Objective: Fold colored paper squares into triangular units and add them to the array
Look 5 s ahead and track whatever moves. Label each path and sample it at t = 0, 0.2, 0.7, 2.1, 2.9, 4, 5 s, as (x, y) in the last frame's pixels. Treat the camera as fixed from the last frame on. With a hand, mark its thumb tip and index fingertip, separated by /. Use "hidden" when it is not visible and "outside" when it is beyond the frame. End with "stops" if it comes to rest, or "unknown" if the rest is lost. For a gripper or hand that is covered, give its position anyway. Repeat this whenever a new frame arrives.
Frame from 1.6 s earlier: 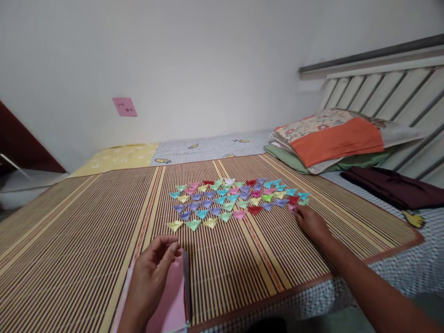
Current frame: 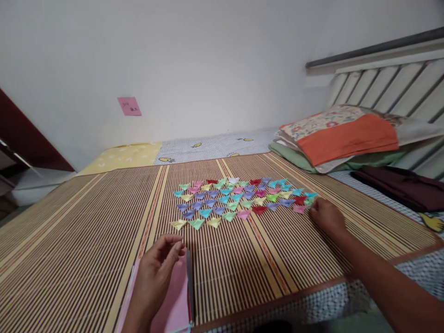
pink paper square: (173, 294) (173, 294) (173, 294) (173, 294) (167, 283) (168, 279) (160, 293)
left hand: (182, 243)/(183, 242) (182, 243)/(183, 242) (183, 242)/(183, 242) (95, 256)/(97, 256) (97, 255)/(99, 255) (107, 252)/(109, 252) (138, 247)/(140, 257)
right hand: (310, 207)/(313, 207) (309, 208)/(312, 202) (310, 209)/(313, 204) outside/(144, 320) outside/(146, 316) (150, 323)/(152, 322) (162, 281)/(166, 287)

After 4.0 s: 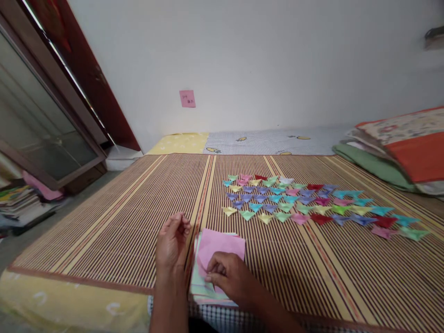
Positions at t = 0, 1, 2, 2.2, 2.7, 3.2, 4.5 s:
pink paper square: (222, 252) (218, 260) (225, 241) (237, 237) (233, 224) (234, 219) (229, 214)
left hand: (183, 213)/(182, 215) (208, 217)/(206, 225) (205, 217)/(203, 225) (206, 217)/(205, 222) (221, 222)/(223, 222) (217, 219)/(214, 224) (233, 220)/(226, 227)
right hand: (208, 280)/(210, 280) (221, 251)/(223, 257) (248, 226)/(250, 232) (257, 219)/(258, 223) (256, 206)/(255, 204) (253, 213)/(254, 221) (248, 210)/(251, 209)

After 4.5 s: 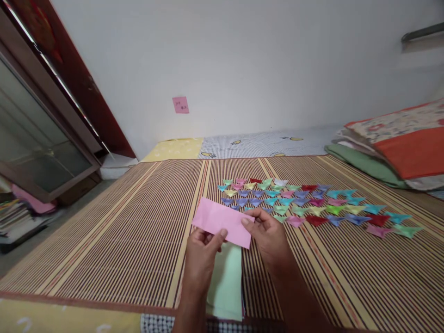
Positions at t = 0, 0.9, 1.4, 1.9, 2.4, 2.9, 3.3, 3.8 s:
pink paper square: (223, 222) (219, 213) (216, 214) (217, 215) (231, 232) (228, 226) (227, 228) (225, 229)
left hand: (226, 229)/(220, 236) (220, 222)/(221, 225) (226, 225)/(224, 227) (224, 225)/(219, 223) (219, 230)/(224, 221) (215, 226)/(219, 221) (219, 224)/(204, 211) (223, 225)/(217, 220)
right hand: (241, 218)/(245, 216) (239, 227)/(241, 236) (234, 228)/(239, 225) (237, 227)/(237, 230) (245, 228)/(238, 234) (247, 228)/(239, 232) (247, 229)/(238, 234) (241, 237)/(233, 241)

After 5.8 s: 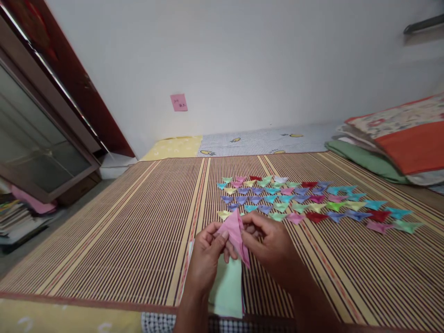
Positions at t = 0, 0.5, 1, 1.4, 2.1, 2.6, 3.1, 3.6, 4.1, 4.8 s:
pink paper square: (235, 235) (230, 230) (225, 229) (231, 225) (250, 241) (238, 234) (223, 232) (226, 235) (224, 237) (223, 239)
left hand: (232, 228)/(231, 234) (236, 229)/(224, 209) (223, 226)/(224, 220) (235, 231)/(216, 206) (242, 230)/(252, 247) (229, 231)/(231, 232) (210, 224)/(223, 222) (225, 242)/(228, 227) (226, 234)/(227, 229) (224, 229)/(222, 240)
right hand: (242, 231)/(239, 235) (242, 220)/(237, 228) (240, 223)/(228, 223) (244, 218)/(241, 218) (248, 216)/(246, 223) (241, 222)/(242, 226) (238, 236)/(232, 225) (238, 226)/(239, 232) (231, 231)/(234, 236) (229, 230)/(236, 238)

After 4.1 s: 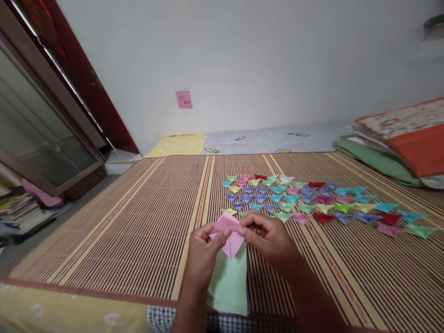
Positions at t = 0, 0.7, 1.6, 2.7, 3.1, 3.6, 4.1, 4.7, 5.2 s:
pink paper square: (230, 234) (229, 236) (230, 237) (230, 239) (227, 237) (239, 245) (244, 242) (235, 238) (231, 238)
left hand: (233, 231)/(233, 227) (230, 227)/(228, 238) (228, 222)/(221, 231) (228, 223)/(217, 217) (224, 224)/(211, 209) (241, 229)/(223, 207) (235, 227)/(236, 243) (239, 235)/(234, 240) (237, 234)/(231, 240)
right hand: (237, 229)/(240, 234) (235, 228)/(242, 235) (237, 226)/(246, 237) (235, 227)/(244, 232) (233, 229)/(242, 244) (237, 222)/(239, 233) (246, 216)/(248, 228) (235, 231)/(246, 243) (246, 225)/(248, 228)

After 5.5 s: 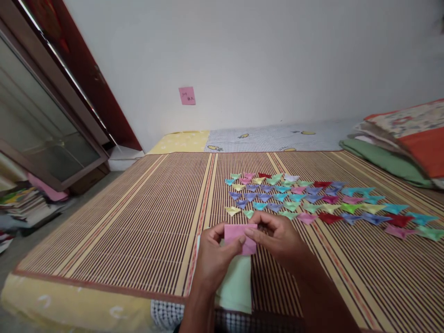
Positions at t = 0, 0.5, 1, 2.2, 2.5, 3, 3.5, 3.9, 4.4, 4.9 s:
pink paper square: (240, 239) (242, 205) (242, 219) (235, 222) (233, 222) (235, 227) (236, 227) (238, 224) (240, 224) (234, 226)
left hand: (248, 236)/(241, 242) (244, 226)/(237, 218) (233, 227)/(237, 219) (233, 222)/(236, 228) (233, 222)/(234, 226) (239, 227)/(238, 232) (240, 226)/(234, 230) (235, 222)/(229, 230) (236, 224)/(231, 231) (248, 232)/(241, 235)
right hand: (244, 230)/(251, 237) (248, 214)/(249, 217) (243, 221)/(240, 220) (244, 223)/(249, 234) (241, 225)/(246, 236) (239, 226)/(244, 235) (242, 223)/(251, 236) stops

